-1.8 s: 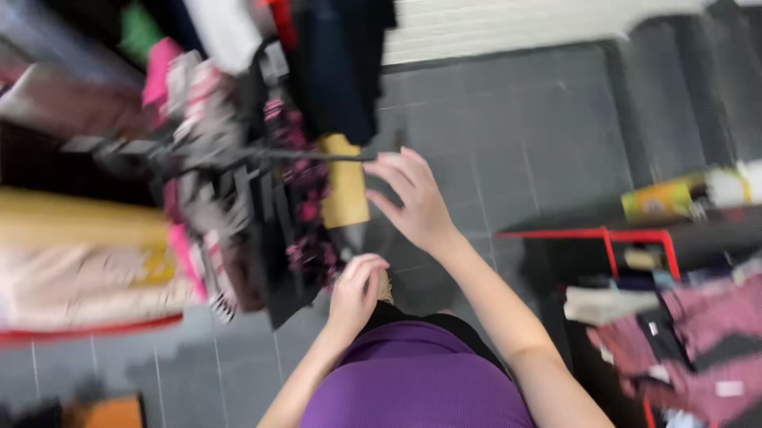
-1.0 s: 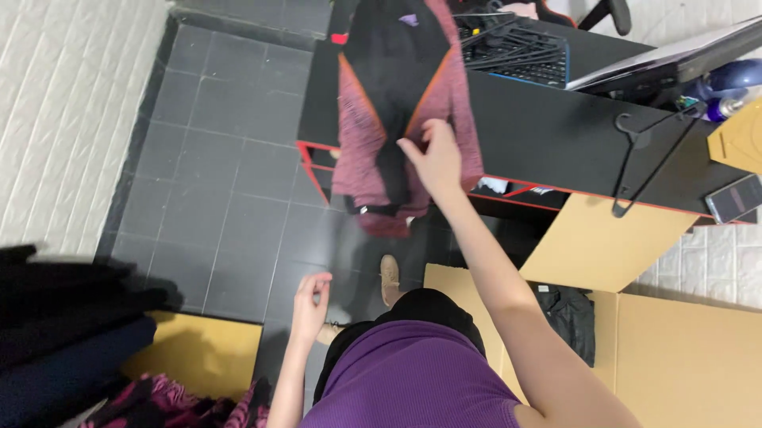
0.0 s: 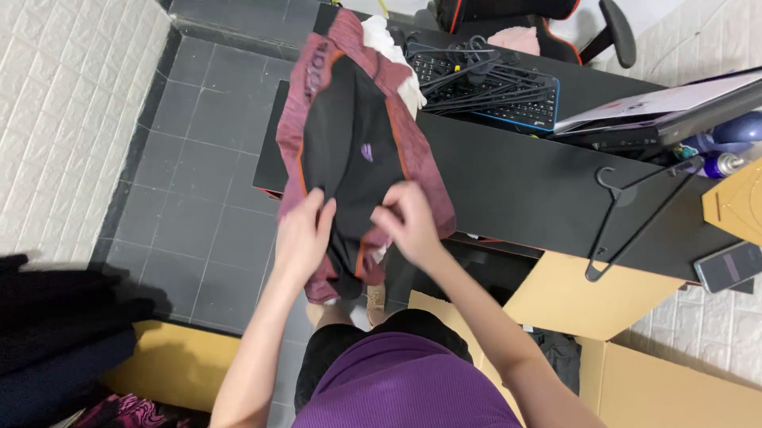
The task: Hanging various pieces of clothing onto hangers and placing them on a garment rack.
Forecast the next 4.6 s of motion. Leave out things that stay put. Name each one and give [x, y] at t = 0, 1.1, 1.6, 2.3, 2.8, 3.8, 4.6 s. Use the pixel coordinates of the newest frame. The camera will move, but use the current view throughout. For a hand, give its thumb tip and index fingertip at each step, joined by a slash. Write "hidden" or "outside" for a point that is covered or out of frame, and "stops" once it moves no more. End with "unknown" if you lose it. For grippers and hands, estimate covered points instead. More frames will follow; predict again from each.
pink and black Adidas jacket: [357, 155] [358, 195] [360, 191] [357, 193] [359, 185] [321, 172] [320, 183]
black plastic hanger: [632, 206] [632, 206] [632, 206] [632, 206] [632, 206] [632, 206] [567, 222]
left hand: [332, 201]/[321, 220] [383, 73]/[377, 78] [390, 65]/[390, 69] [404, 81]/[391, 86] [399, 71]/[387, 72] [293, 113]/[287, 107] [292, 107]/[290, 95]
right hand: [374, 209]/[385, 200] [390, 67]/[388, 69] [385, 74]/[385, 70] [375, 96]/[374, 92] [339, 194]/[337, 188] [583, 199]/[608, 191] [530, 220]/[564, 205]

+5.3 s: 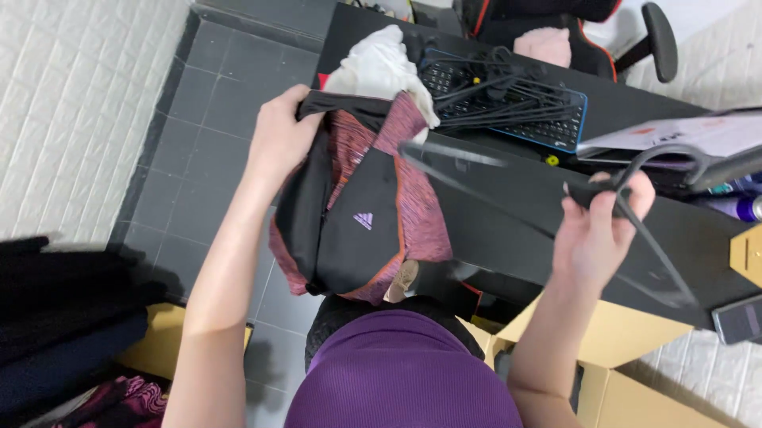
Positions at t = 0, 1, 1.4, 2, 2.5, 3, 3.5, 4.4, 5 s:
pink and black Adidas jacket: [355, 202] [343, 289] [259, 341] outside outside outside outside [240, 423] outside
black plastic hanger: [577, 208] [409, 233] [387, 297] outside outside outside outside outside outside
left hand: [322, 106]/[322, 107] [344, 242]/[357, 231] [335, 326]/[347, 316] outside outside outside outside outside outside
right hand: [611, 189]/[625, 181] [404, 222]/[399, 215] [375, 285]/[368, 280] outside outside outside [241, 395]/[254, 358] [319, 330]/[307, 324] outside

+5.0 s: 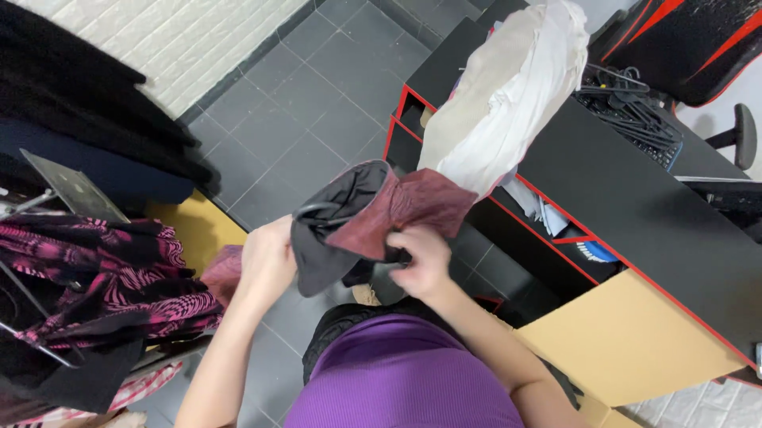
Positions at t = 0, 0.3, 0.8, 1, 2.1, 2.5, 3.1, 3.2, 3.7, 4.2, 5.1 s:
pink and black Adidas jacket: [357, 226] [348, 243] [432, 217] [476, 203] [531, 76] [521, 80] [529, 77] [528, 75] [529, 67] [522, 79] [449, 134]
black plastic hanger: [319, 216] [343, 233] [437, 199] [480, 181] outside outside outside outside outside outside [434, 78]
left hand: [300, 230]/[302, 241] [299, 234]/[293, 247] [324, 176]/[319, 161] [346, 163]/[345, 165] [527, 112]/[504, 105] [504, 122]/[494, 113] [517, 117]/[499, 117] [513, 114]/[499, 119] [512, 114]/[500, 123] [509, 120]/[493, 127] [414, 99]/[404, 81]
right hand: [384, 269]/[388, 245] [431, 238]/[434, 214] [536, 250]/[543, 248] [591, 238]/[600, 240] [607, 31]/[609, 33] [514, 116]/[519, 98] [523, 94]/[521, 94] [524, 91]/[527, 89] [569, 4]/[578, 7] [584, 48]/[601, 58] [498, 169]/[498, 169]

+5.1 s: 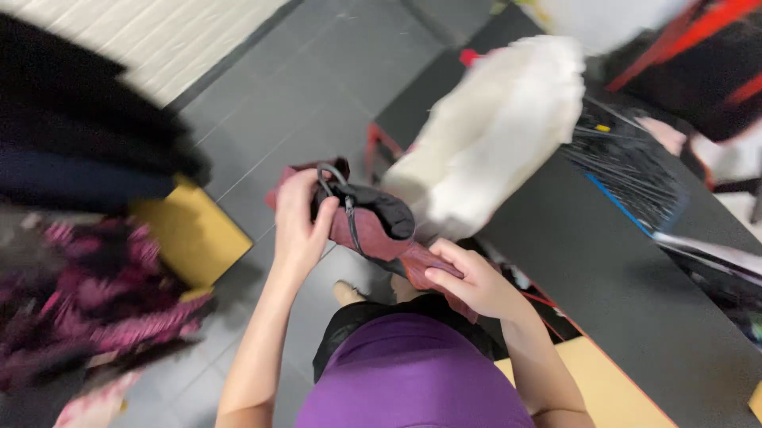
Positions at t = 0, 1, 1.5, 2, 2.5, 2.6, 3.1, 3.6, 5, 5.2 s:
pink and black Adidas jacket: [375, 232] [208, 304] [159, 168] [72, 99] [10, 69] [3, 66] outside outside outside outside
black plastic hanger: [339, 196] [155, 310] [102, 155] outside outside outside outside outside outside outside
left hand: [335, 194]/[327, 173] [197, 318]/[196, 315] [145, 174]/[143, 167] [47, 85]/[63, 103] outside outside outside outside outside outside
right hand: [427, 271]/[429, 269] [175, 298]/[149, 287] [102, 141]/[92, 142] outside outside outside outside outside outside outside

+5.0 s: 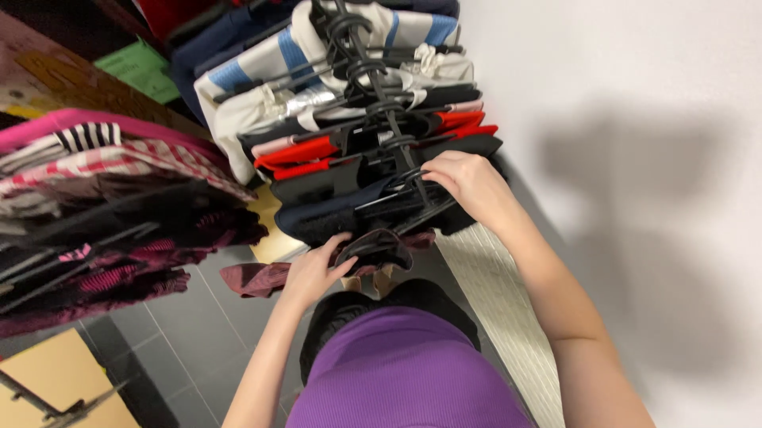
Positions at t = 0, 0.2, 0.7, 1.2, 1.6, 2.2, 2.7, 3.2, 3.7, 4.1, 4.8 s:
pink and black Adidas jacket: [357, 256] [359, 223] [360, 216] [363, 229] [388, 224] [394, 223] [391, 224] [401, 227] [393, 227] [381, 224] [381, 224]
black plastic hanger: [363, 252] [354, 210] [355, 203] [368, 217] [403, 204] [398, 206] [398, 206] [398, 206] [398, 206] [398, 206] hidden
left hand: [352, 261]/[348, 241] [350, 222]/[338, 207] [351, 213]/[332, 211] [357, 227]/[356, 214] [392, 209]/[390, 196] [399, 217]/[402, 203] [375, 233]/[372, 209] [315, 235]/[310, 234] [308, 242]/[304, 244] [311, 321]/[306, 311] outside
right hand: [425, 172]/[417, 172] [419, 162]/[413, 162] [430, 179]/[428, 150] [424, 185]/[433, 177] [446, 179]/[447, 170] [455, 228]/[467, 203] [460, 237]/[473, 226] [499, 244]/[506, 238] [450, 229]/[469, 197] [433, 258]/[432, 243] [386, 303]/[385, 302]

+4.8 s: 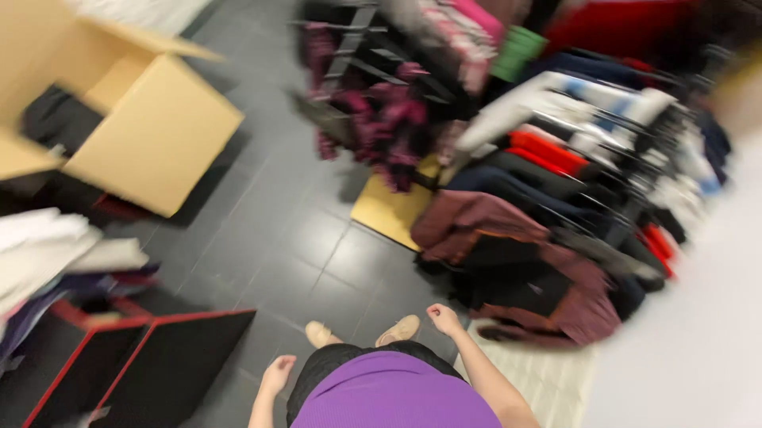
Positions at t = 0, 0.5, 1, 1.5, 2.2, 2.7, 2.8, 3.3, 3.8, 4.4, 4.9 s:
left hand: [296, 357]/[300, 355] [234, 409]/[241, 406] [182, 342]/[184, 334] [65, 284]/[65, 276] outside outside outside outside outside outside outside
right hand: [428, 311]/[426, 311] [342, 295]/[340, 294] [190, 237]/[188, 237] outside outside outside outside outside outside outside outside

